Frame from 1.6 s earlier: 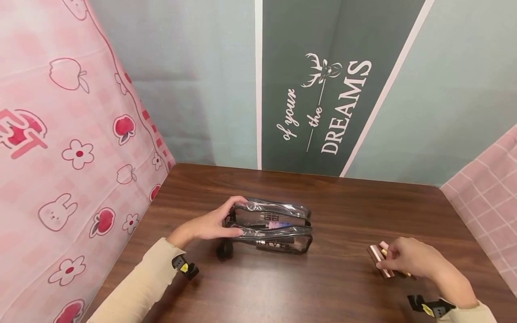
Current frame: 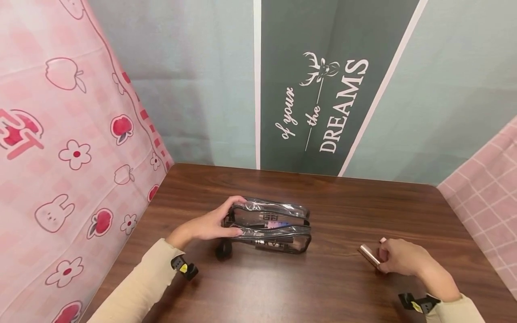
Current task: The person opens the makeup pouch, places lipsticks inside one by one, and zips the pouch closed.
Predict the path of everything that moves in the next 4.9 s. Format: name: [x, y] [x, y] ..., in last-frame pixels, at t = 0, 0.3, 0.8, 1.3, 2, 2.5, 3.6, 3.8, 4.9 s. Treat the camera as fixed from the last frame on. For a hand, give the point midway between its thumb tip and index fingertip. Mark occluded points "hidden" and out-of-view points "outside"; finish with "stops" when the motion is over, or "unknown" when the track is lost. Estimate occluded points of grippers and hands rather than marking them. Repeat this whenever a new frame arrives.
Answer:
rose-gold lipstick tube: [371, 257] [370, 252] [365, 232] [364, 217] [343, 211] [320, 208] [285, 214] [283, 215] hidden
right hand: [389, 267] [388, 261] [382, 240] [378, 223] [356, 215] [333, 213] [297, 218] [295, 219] [294, 220]

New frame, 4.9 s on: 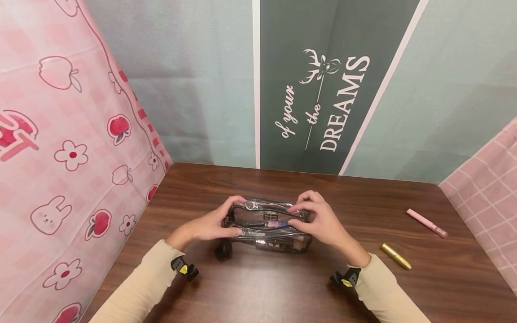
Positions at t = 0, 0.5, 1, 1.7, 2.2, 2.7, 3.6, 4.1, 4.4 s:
right hand: [294, 220] [297, 219] [317, 217] [361, 232] [387, 250] [408, 261] [413, 264] [409, 264] [406, 260]

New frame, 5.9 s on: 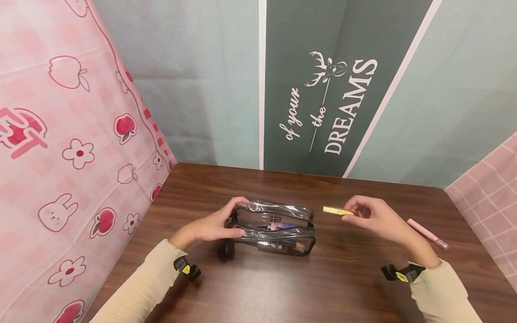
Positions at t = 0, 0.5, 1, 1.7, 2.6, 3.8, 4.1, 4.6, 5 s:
yellow-gold lipstick tube: [338, 212] [315, 211] [293, 212] [281, 216] hidden hidden hidden hidden hidden
right hand: [353, 219] [329, 218] [307, 219] [294, 223] [294, 222] [406, 199] [433, 204] [441, 218] [430, 229]

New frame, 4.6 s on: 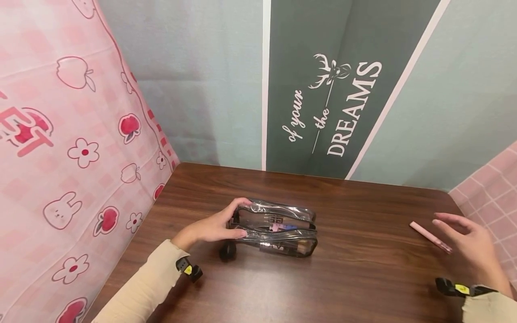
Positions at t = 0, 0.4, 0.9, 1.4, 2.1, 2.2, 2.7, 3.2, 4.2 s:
slim pink lipstick tube: [431, 237] [431, 237] [429, 238] [430, 238] [430, 231] [430, 229] [425, 217] [412, 208] [368, 202]
right hand: [445, 222] [434, 233] [432, 238] [435, 236] [434, 230] [434, 229] [430, 218] [417, 210] [374, 204]

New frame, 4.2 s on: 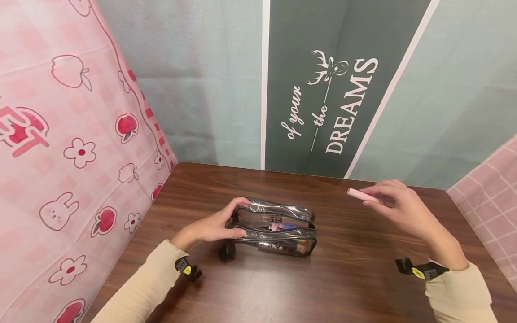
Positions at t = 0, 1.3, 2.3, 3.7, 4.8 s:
slim pink lipstick tube: [368, 198] [287, 220] [283, 223] [267, 230] hidden
right hand: [373, 201] [286, 224] [283, 227] [283, 227] [320, 227]

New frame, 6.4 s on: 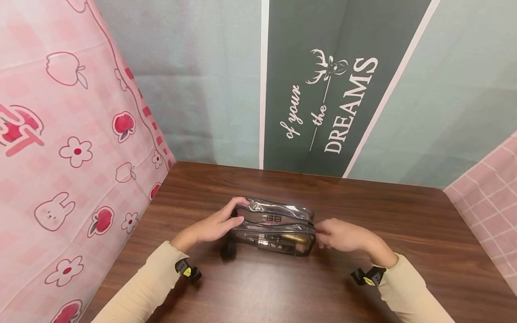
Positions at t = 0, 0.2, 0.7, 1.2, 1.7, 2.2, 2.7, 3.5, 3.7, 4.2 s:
left hand: [250, 212] [250, 212] [251, 212] [251, 213] [253, 214] [254, 216] [256, 217] stops
right hand: [323, 243] [323, 243] [323, 243] [328, 241] [333, 234] [330, 228] [318, 227] [311, 222] [304, 221] [283, 218]

